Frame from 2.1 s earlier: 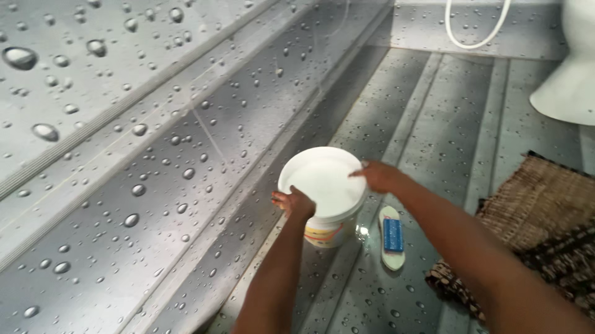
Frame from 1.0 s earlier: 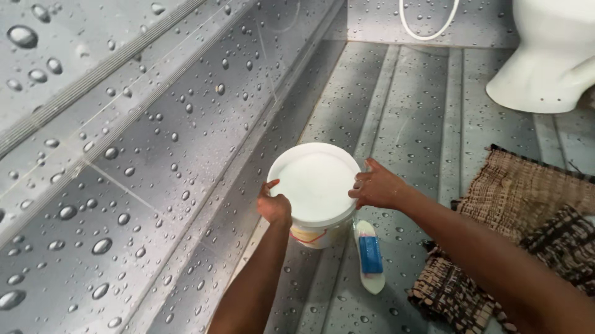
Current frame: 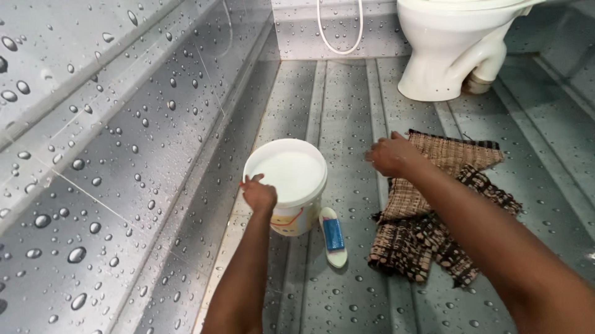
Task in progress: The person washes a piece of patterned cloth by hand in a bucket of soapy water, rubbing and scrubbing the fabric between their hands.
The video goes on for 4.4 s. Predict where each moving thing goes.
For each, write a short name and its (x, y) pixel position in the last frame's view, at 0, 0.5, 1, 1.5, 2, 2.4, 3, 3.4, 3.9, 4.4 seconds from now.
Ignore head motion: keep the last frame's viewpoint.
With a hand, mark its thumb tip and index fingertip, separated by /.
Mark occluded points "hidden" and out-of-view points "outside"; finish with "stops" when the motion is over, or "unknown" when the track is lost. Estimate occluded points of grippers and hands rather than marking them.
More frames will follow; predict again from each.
white scrub brush with blue soap: (333, 237) (333, 237) (333, 237) (333, 237) (333, 237) (336, 221) (363, 179) (379, 172) stops
left hand: (268, 188)/(260, 175) (309, 182)/(293, 171) (308, 196)/(300, 190) (302, 128)/(289, 125) (294, 194)/(290, 193) (290, 200)/(289, 201) (297, 192)/(295, 189) (376, 185)/(381, 180) (389, 207)/(390, 198) (374, 211)/(373, 203)
right hand: (374, 158)/(366, 157) (372, 180)/(365, 174) (383, 192)/(382, 190) (357, 184)/(357, 183) (346, 208)/(346, 201) (330, 255)/(333, 213) (382, 213)/(378, 207) (381, 208)/(376, 204) (424, 244)/(436, 223) (436, 237)/(433, 235)

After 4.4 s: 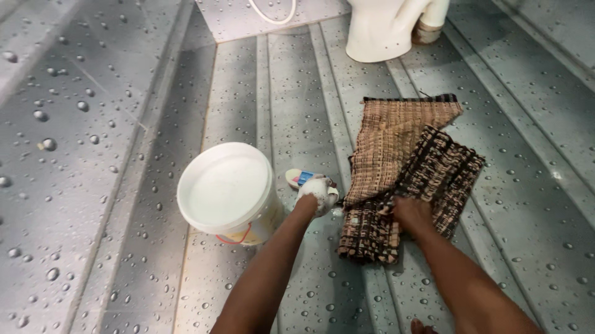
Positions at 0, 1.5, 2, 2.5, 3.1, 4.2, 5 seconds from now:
black and beige patterned cloth: (437, 181) (318, 215) (332, 188) (378, 142) (340, 151) (353, 187) (306, 201)
left hand: (331, 198)/(330, 189) (316, 142)/(306, 131) (270, 173)/(266, 170) (312, 170)/(309, 161) (271, 142)/(269, 135) (332, 207)/(325, 175) (265, 134)/(266, 124)
right hand: (400, 209)/(397, 207) (322, 165)/(315, 134) (361, 117)/(367, 114) (428, 56)/(426, 25) (424, 104)/(406, 85) (395, 125)/(403, 95) (370, 166)/(322, 179)

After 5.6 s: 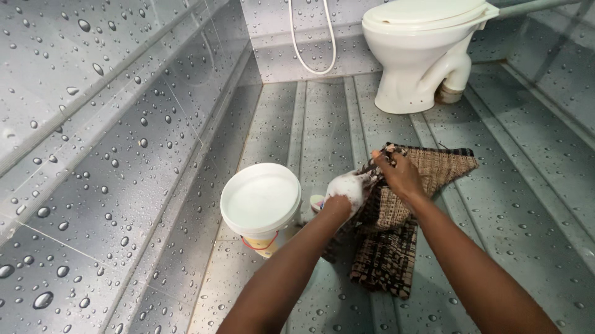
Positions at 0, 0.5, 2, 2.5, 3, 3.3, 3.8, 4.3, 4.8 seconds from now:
black and beige patterned cloth: (364, 190) (361, 204) (350, 186) (301, 111) (245, 172) (245, 192) (269, 210) (273, 208) (278, 205)
left hand: (360, 186)/(369, 174) (324, 194)/(326, 186) (338, 161)/(348, 151) (229, 157)/(234, 164) (229, 186)/(228, 190) (233, 191)/(227, 192) (272, 212)/(265, 202) (276, 220)/(270, 212) (274, 211)/(267, 202)
right hand: (379, 160)/(394, 152) (399, 169)/(397, 133) (360, 168)/(358, 149) (323, 96)/(325, 77) (257, 158)/(248, 144) (256, 186)/(242, 174) (289, 206)/(289, 208) (296, 214)/(298, 214) (289, 197)/(290, 198)

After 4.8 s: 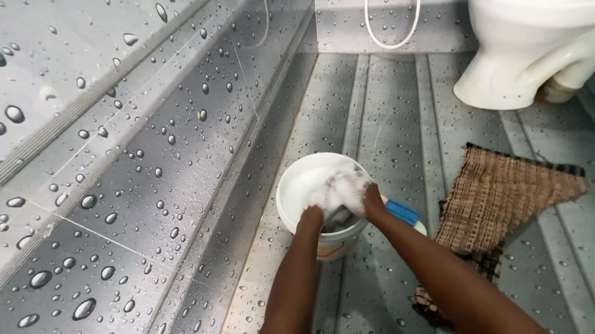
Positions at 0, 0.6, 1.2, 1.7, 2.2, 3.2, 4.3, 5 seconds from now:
black and beige patterned cloth: (338, 202) (341, 180) hidden hidden (328, 202) hidden (324, 211) hidden
left hand: (337, 210)/(327, 197) (319, 177)/(310, 168) (331, 219)/(325, 213) (327, 220)/(323, 214) (320, 180)/(319, 176) (329, 221)/(328, 218) (304, 213)/(302, 213) (304, 212)/(304, 213)
right hand: (351, 195)/(351, 195) (345, 151)/(341, 149) (354, 215)/(354, 214) (354, 192)/(351, 188) (352, 184)/(348, 177) (352, 187)/(345, 179) (328, 225)/(323, 214) (340, 222)/(336, 213)

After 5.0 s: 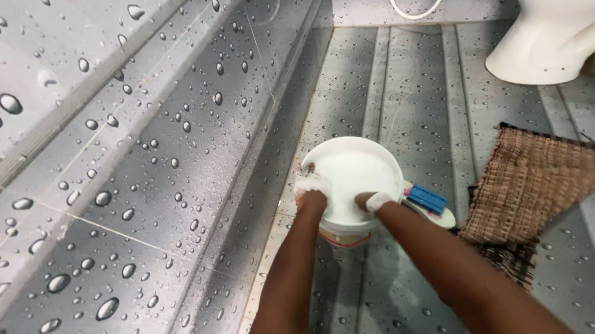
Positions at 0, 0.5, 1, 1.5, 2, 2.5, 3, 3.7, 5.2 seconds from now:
tan woven cloth with dark edge: (525, 181) (525, 181) (525, 181) (525, 181) (538, 191) (538, 189) (549, 194) (531, 200) (570, 195)
left hand: (318, 199)/(317, 200) (314, 193)/(313, 192) (310, 197)/(311, 195) (325, 183)/(327, 177) (444, 201)/(447, 191) (445, 219)/(440, 211) (483, 220)/(471, 207) (470, 221)/(471, 211) (467, 193)/(468, 175)
right hand: (357, 211)/(352, 202) (377, 207)/(364, 191) (370, 174)/(362, 177) (447, 202)/(437, 201) (482, 249)/(458, 230) (495, 235)/(483, 226) (511, 207)/(515, 190) (468, 214)/(481, 197) outside

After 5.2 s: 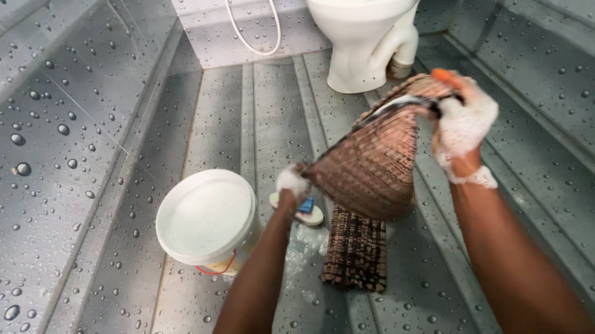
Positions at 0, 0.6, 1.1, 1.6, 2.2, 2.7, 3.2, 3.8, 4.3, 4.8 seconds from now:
tan woven cloth with dark edge: (377, 160) (355, 198) (355, 181) (362, 161) (357, 190) (337, 196) (322, 189) (356, 168) (324, 192) (338, 173)
left hand: (310, 182)/(309, 166) (352, 152)/(356, 147) (325, 198)/(320, 182) (293, 132)/(288, 132) (360, 206)/(362, 194) (307, 180)/(307, 176) (293, 173)/(298, 162) (356, 200)/(350, 180) (298, 172)/(297, 150) (334, 181)/(329, 158)
right hand: (437, 96)/(432, 74) (366, 169)/(346, 147) (391, 120)/(389, 123) (441, 116)/(440, 103) (419, 146)/(415, 145) (380, 147)/(394, 140) (349, 183)/(359, 171) (370, 155)/(380, 144) (364, 189)/(337, 167) (347, 173)/(349, 150)

